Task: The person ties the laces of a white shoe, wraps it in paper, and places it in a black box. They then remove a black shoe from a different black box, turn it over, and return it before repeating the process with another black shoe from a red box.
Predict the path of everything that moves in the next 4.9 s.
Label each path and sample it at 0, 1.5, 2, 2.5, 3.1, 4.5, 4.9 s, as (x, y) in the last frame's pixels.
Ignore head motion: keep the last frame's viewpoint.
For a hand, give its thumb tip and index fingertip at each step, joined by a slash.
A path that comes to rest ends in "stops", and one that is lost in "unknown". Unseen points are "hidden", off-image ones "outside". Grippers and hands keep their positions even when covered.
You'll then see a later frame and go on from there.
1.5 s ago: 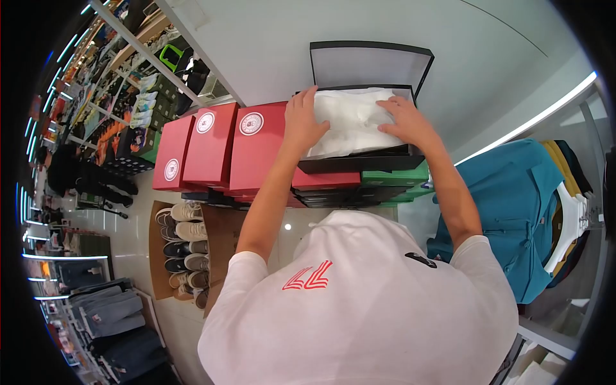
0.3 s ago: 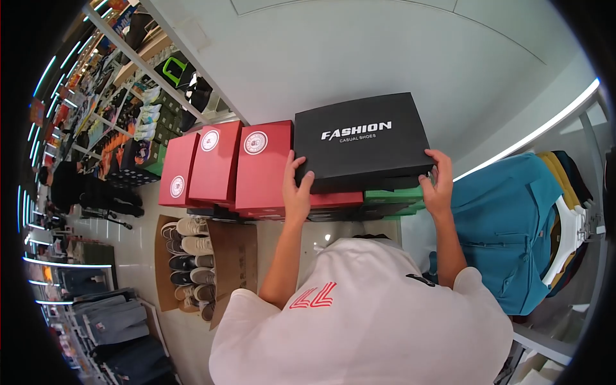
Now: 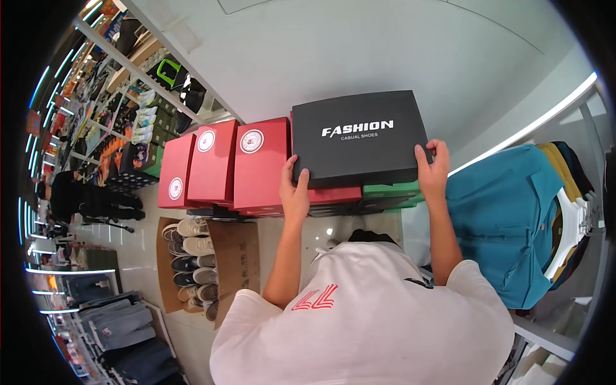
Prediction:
black FASHION shoe box: (359, 138) (426, 242) (433, 226) (424, 218) (425, 164) hidden hidden
bright green FASHION shoe box: (391, 190) (391, 190) (391, 190) (391, 190) (391, 190) (454, 179) (437, 167)
left hand: (303, 170)/(296, 156) (410, 226)/(405, 206) (427, 229)/(409, 214) (411, 219)/(399, 209) (384, 205)/(380, 202) (436, 220)/(418, 206) (416, 194)/(402, 198)
right hand: (420, 149)/(428, 142) (456, 277)/(445, 272) (446, 256)/(439, 249) (432, 250)/(430, 243) (428, 193)/(427, 196) (467, 217)/(466, 211) (454, 194)/(454, 195)

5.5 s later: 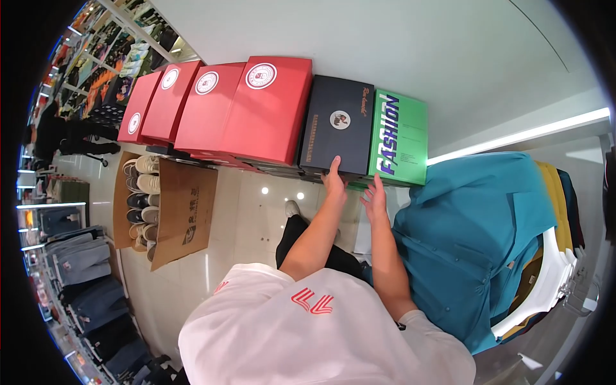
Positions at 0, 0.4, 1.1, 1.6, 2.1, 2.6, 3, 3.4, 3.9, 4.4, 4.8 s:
dark navy shoe box with round logo: (338, 125) (338, 139) (332, 162) (305, 209) (258, 109) (251, 102) stops
black lace-up shoe with price tag: hidden hidden hidden hidden hidden (204, 108) (204, 108) (225, 107) (194, 55) (203, 59) (196, 64)
left hand: (337, 157)/(329, 166) (338, 178)/(314, 185) (315, 204)/(300, 197) (238, 243)/(238, 216) (186, 101)/(198, 107) (168, 68)/(183, 66) (162, 50)/(185, 50) (185, 83)/(192, 82) (185, 61)/(198, 49) (187, 60)/(208, 51) (179, 56)/(201, 53)
right hand: (378, 174)/(375, 180) (364, 175)/(360, 178) (350, 211)/(347, 203) (392, 209)/(371, 194) (316, 129)/(325, 122) (314, 74)/(313, 80) (298, 26)/(304, 26) (237, 127)/(255, 123) (227, 56)/(236, 66) (213, 81)/(238, 51) (222, 99)/(214, 68)

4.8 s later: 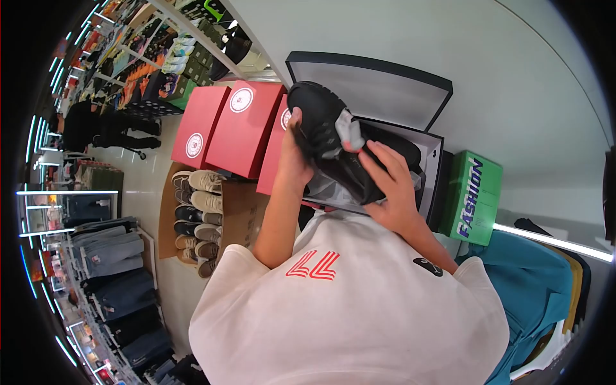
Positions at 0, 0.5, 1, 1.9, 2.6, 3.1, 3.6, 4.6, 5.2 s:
black lace-up shoe with price tag: (337, 142) (347, 157) (347, 161) (383, 169) (380, 182) (377, 184) (384, 175) (354, 153) (352, 145)
left hand: (294, 108)/(319, 106) (338, 144)/(307, 94) (332, 123)/(313, 92) (373, 159)/(358, 94) (369, 184)/(339, 88) (343, 129)/(339, 100) (381, 197)/(357, 125) (322, 140)/(330, 121) (353, 174)/(334, 134)
right hand: (363, 190)/(363, 155) (360, 200)/(362, 151) (358, 206)/(370, 151) (419, 162)/(382, 156) (385, 187)/(364, 204) (387, 177)/(365, 185) (397, 178)/(374, 166) (384, 182)/(361, 161) (353, 207)/(378, 154)

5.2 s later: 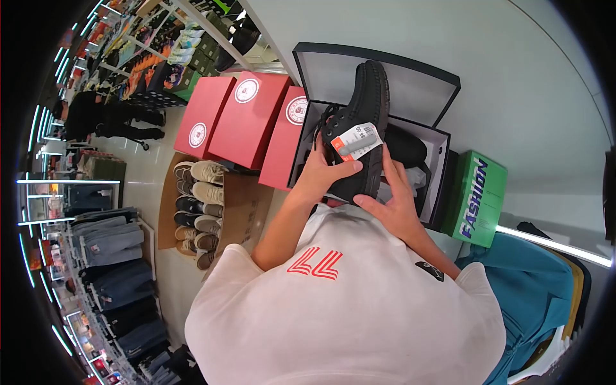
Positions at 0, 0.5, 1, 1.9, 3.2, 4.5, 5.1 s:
black lace-up shoe with price tag: (358, 135) (374, 143) (366, 138) (372, 139) (380, 147) (389, 154) (390, 155)
left hand: (358, 165)/(339, 125) (367, 164)/(322, 109) (357, 186)/(364, 171) (371, 179)/(367, 172) (352, 144)/(329, 126) (375, 208)/(372, 179) (374, 171)/(356, 184)
right hand: (357, 200)/(384, 146) (368, 181)/(397, 137) (372, 195)/(393, 137) (380, 175)/(397, 138) (394, 165)/(396, 140) (412, 161)/(384, 150) (411, 159)/(381, 151)

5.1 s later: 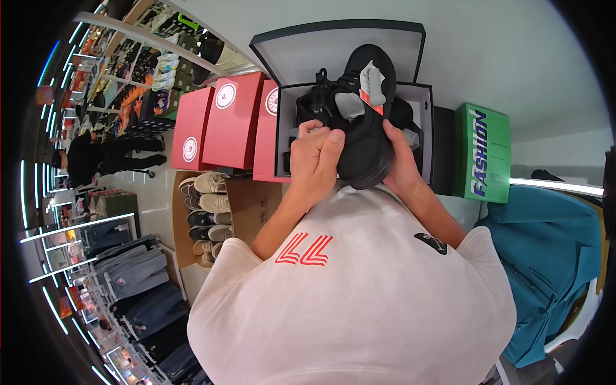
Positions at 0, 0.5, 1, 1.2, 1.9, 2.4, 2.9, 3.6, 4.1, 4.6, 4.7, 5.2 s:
black lace-up shoe with price tag: (362, 117) (381, 128) (343, 133) (340, 138) (342, 156) (369, 164) (376, 184) (386, 187) (372, 165) (337, 138) (341, 136) (354, 142)
left hand: (344, 136)/(331, 155) (305, 102)/(289, 82) (283, 136)/(277, 82) (286, 138)/(282, 82) (319, 127)/(288, 93) (330, 142)/(318, 131) (341, 172)/(317, 159) (341, 188)/(353, 197) (336, 137)/(314, 109) (275, 121)/(272, 118) (292, 124)/(279, 120) (338, 147)/(322, 108)
right hand: (388, 117)/(356, 117) (405, 129)/(363, 139) (431, 114)/(385, 107) (411, 142)/(381, 111) (376, 145)/(350, 108) (389, 176)/(389, 119) (404, 199)/(400, 146) (417, 206)/(411, 154) (395, 162)/(388, 128) (409, 167)/(382, 111) (385, 173)/(386, 108) (385, 173)/(385, 134)

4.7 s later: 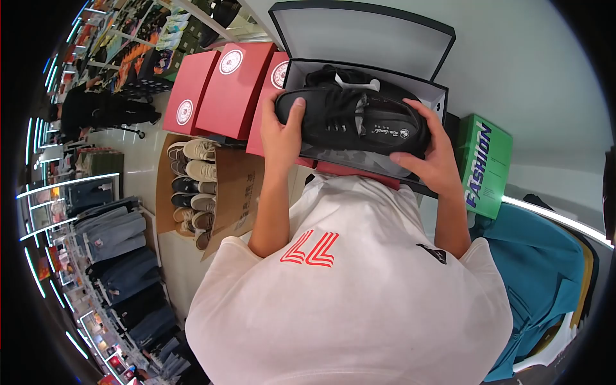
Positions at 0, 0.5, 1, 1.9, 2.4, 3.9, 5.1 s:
dark navy shoe box with round logo: (364, 117) (364, 117) (364, 117) (364, 117) (364, 117) (358, 121) (319, 79)
black lace-up shoe with price tag: (351, 120) (366, 130) (371, 128) (363, 147) (367, 146) hidden hidden
left hand: (301, 99)/(287, 93) (349, 131)/(340, 87) (338, 137)/(335, 99) (326, 112)/(324, 98) (289, 28)/(264, 20) (288, 165)/(271, 142) (404, 176)/(394, 178)
right hand: (393, 167)/(404, 102) (391, 167)/(400, 128) (402, 159)/(417, 121) (393, 155)/(399, 132) (447, 75)/(455, 67) (414, 180)/(441, 152) (439, 190)/(433, 193)

